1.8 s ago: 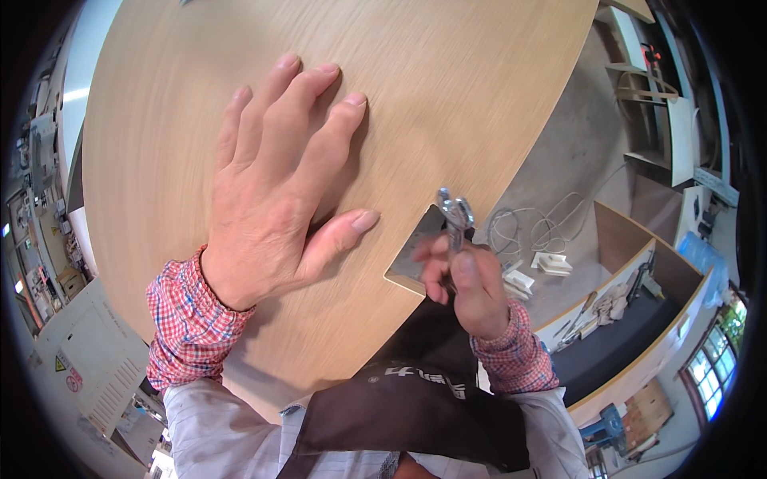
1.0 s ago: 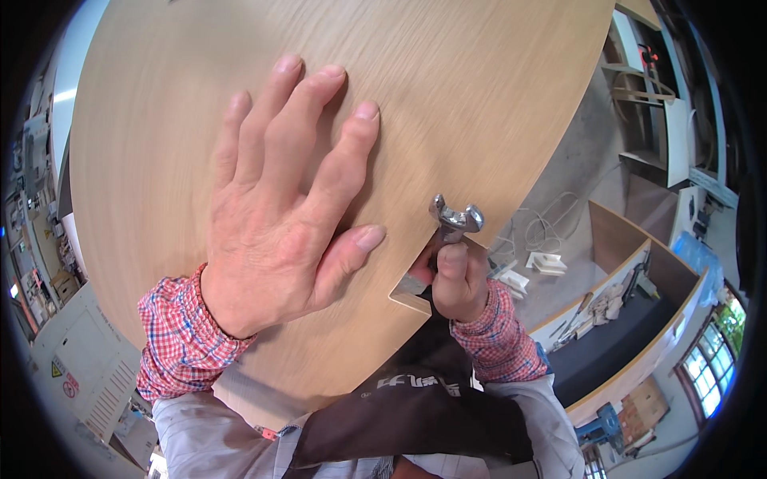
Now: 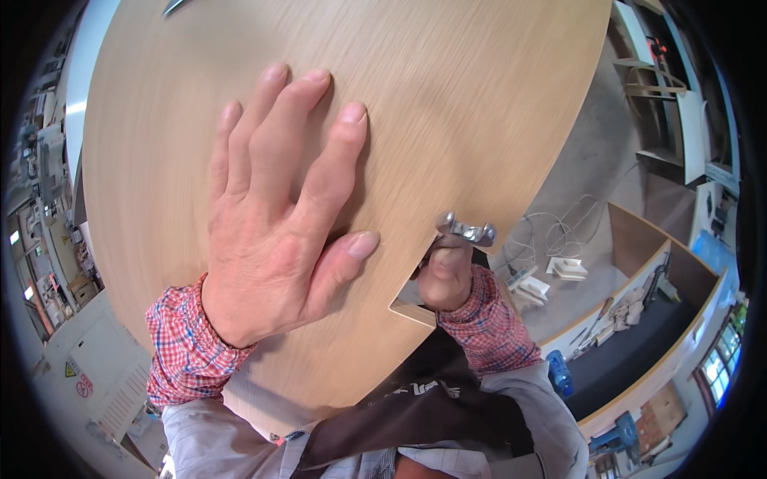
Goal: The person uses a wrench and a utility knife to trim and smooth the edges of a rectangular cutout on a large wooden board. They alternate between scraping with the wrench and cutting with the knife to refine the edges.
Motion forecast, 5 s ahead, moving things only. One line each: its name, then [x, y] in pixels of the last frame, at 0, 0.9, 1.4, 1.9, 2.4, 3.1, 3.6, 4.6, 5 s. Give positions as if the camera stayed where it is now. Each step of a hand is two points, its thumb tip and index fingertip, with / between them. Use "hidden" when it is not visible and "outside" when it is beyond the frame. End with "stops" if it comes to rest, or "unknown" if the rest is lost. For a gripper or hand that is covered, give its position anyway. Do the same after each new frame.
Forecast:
silver open-ended wrench: [458, 237] [447, 229] [422, 271] [436, 256] [433, 253] [440, 234] [429, 232] [548, 247] [419, 293]
left hand: [374, 232]/[347, 110] [369, 228]/[343, 112] [352, 217]/[353, 116] [328, 200]/[361, 115] [325, 190]/[361, 110] [314, 176]/[353, 102] [312, 184]/[343, 111] [433, 335]/[388, 250] [462, 413]/[461, 376]
right hand: [433, 246]/[389, 218] [416, 250]/[367, 224] [414, 283]/[409, 277] [439, 278]/[447, 301] [440, 284]/[442, 286] [433, 289]/[442, 291] [427, 252]/[447, 281] [536, 274]/[511, 281] [446, 303]/[463, 301]

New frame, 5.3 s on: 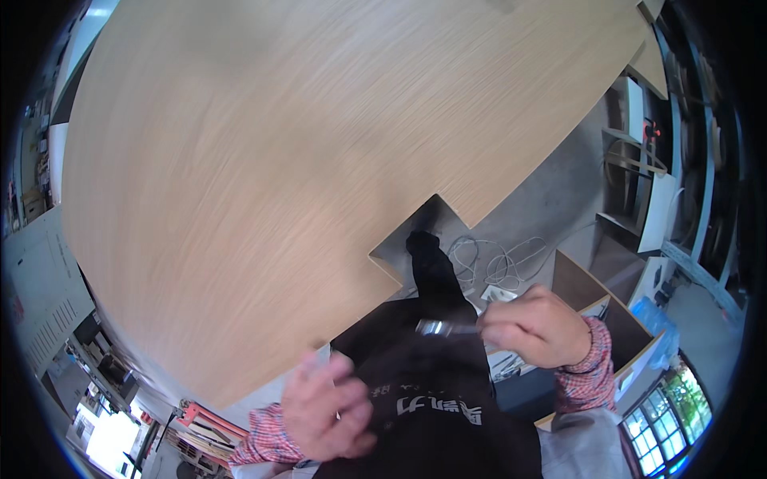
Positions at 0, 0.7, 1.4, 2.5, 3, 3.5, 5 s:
silver open-ended wrench: [470, 329] [556, 245] [576, 242] [594, 88] [626, 99] [577, 103] [590, 46]
large notched wooden board: [324, 132] [324, 132] [324, 132] [363, 39] [360, 41] [360, 41] [373, 97]
left hand: [376, 437]/[366, 400] [463, 281]/[433, 214] [458, 203]/[419, 116] [312, 279]/[300, 225] [310, 263]/[312, 206] [246, 244]/[245, 203] [184, 151]/[162, 119]
right hand: [483, 331]/[493, 334] [559, 248]/[543, 269] [581, 244]/[560, 262] [590, 63]/[564, 83] [604, 84]/[597, 96] [552, 83]/[554, 108] [596, 57]/[600, 52]

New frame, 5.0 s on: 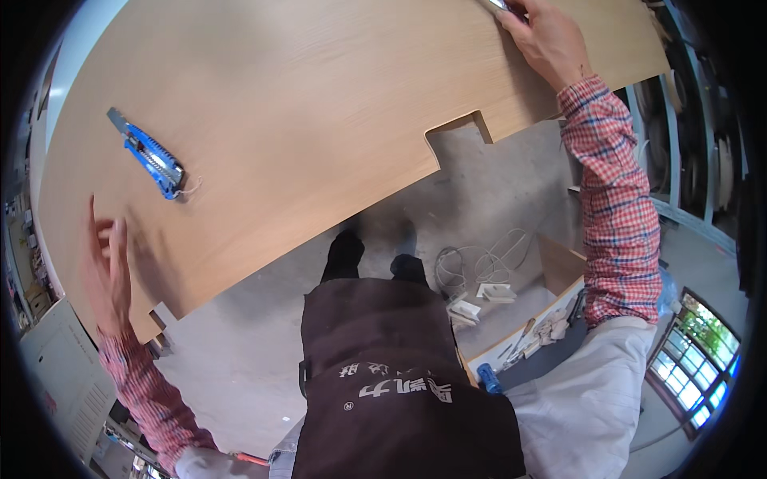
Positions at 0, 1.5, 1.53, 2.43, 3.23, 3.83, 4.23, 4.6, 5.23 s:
silver open-ended wrench: [496, 6] [457, 14] stops
blue utility knife: [147, 153] [437, 192] [436, 192] [454, 200] [437, 173] [445, 230] [449, 200] [446, 216] [445, 193]
left hand: [116, 223]/[94, 196] [302, 246]/[318, 198] [303, 236]/[319, 188] [332, 179]/[382, 155] [361, 185]/[392, 165] [360, 190]/[390, 167] [362, 192]/[397, 169] [367, 189]/[398, 183] [363, 187]/[403, 173]
right hand: [507, 17]/[512, 11] [428, 213]/[425, 183] [430, 212]/[427, 181] [454, 197]/[452, 169] [439, 172]/[431, 141] [445, 227]/[443, 191] [439, 206]/[440, 171] [436, 216]/[439, 180] [436, 189]/[435, 152]

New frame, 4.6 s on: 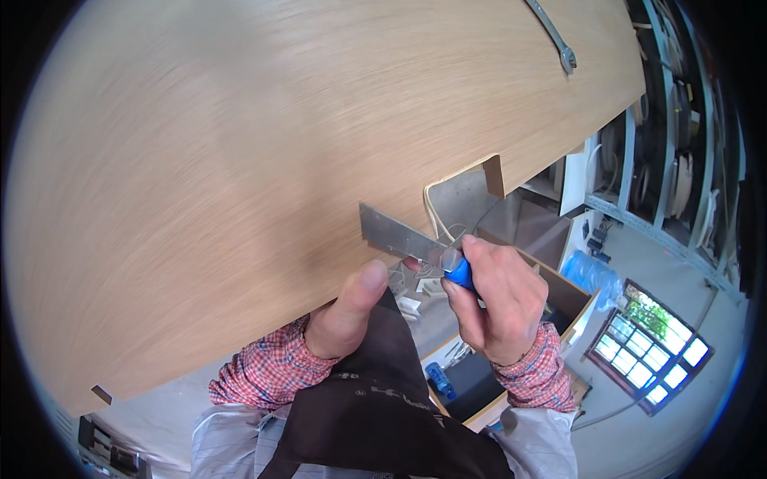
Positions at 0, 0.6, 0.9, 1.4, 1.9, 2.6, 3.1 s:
blue utility knife: [452, 263] [451, 234] [459, 224] [452, 238] [433, 215] [421, 253] [414, 252]
left hand: [377, 264]/[411, 240] [377, 270]/[414, 222] [376, 270]/[411, 224] [377, 275]/[405, 218] [366, 276]/[411, 234] [336, 284]/[373, 235] [344, 299]/[381, 240]
right hand: [451, 276]/[466, 239] [456, 245]/[468, 204] [457, 251]/[473, 208] [452, 271]/[469, 219] [433, 254]/[467, 200] [424, 287]/[449, 245] [407, 289]/[448, 242]

